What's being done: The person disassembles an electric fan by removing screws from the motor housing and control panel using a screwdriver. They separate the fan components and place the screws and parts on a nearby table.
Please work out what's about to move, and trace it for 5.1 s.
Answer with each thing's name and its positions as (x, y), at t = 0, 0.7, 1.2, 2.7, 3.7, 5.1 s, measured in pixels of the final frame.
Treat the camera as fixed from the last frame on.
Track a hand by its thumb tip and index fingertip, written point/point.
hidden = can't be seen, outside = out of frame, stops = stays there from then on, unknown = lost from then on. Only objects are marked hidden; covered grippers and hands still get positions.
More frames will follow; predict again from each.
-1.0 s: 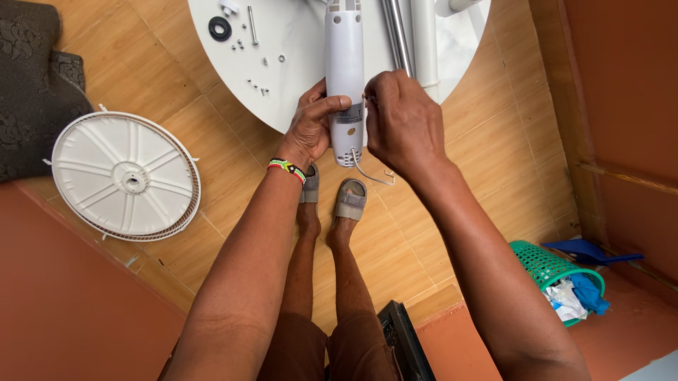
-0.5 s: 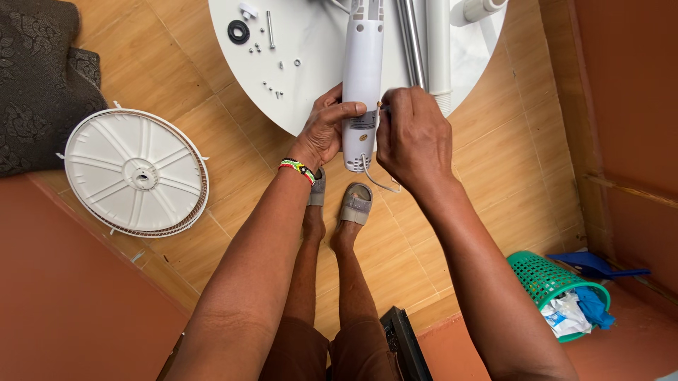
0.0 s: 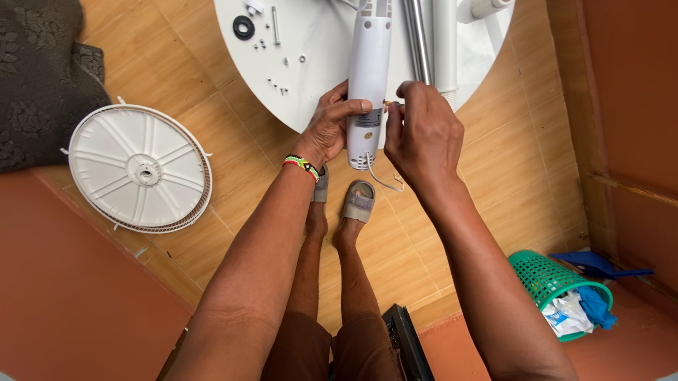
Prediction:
orange and black screwdriver: (390, 105) (388, 107) (387, 107) (402, 106) (353, 120) (374, 103)
small metal screw: hidden hidden hidden hidden (322, 107) (253, 77)
left hand: (365, 103)/(376, 83) (363, 107)/(374, 85) (362, 104)/(374, 83) (375, 81)/(356, 75) (325, 127)/(321, 100) (296, 123)/(291, 107)
right hand: (395, 103)/(402, 97) (400, 113)/(396, 104) (398, 117)/(393, 108) (410, 113)/(404, 98) (374, 123)/(369, 123) (379, 112)/(385, 90)

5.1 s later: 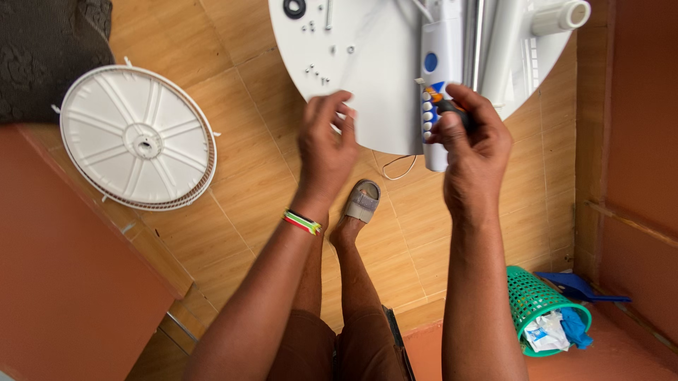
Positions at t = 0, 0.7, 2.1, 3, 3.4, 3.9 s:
orange and black screwdriver: (443, 104) (460, 115) (455, 153) (435, 139) (436, 141) (444, 142)
left hand: (351, 113)/(350, 95) (436, 109)/(418, 110) (424, 108)/(419, 95) (408, 106)/(414, 89) (408, 108)/(414, 92) (406, 107)/(413, 95)
right hand: (448, 114)/(455, 92) (473, 126)/(460, 123) (448, 152)/(456, 149) (441, 150)/(440, 141) (441, 138)/(452, 132) (440, 146)/(466, 118)

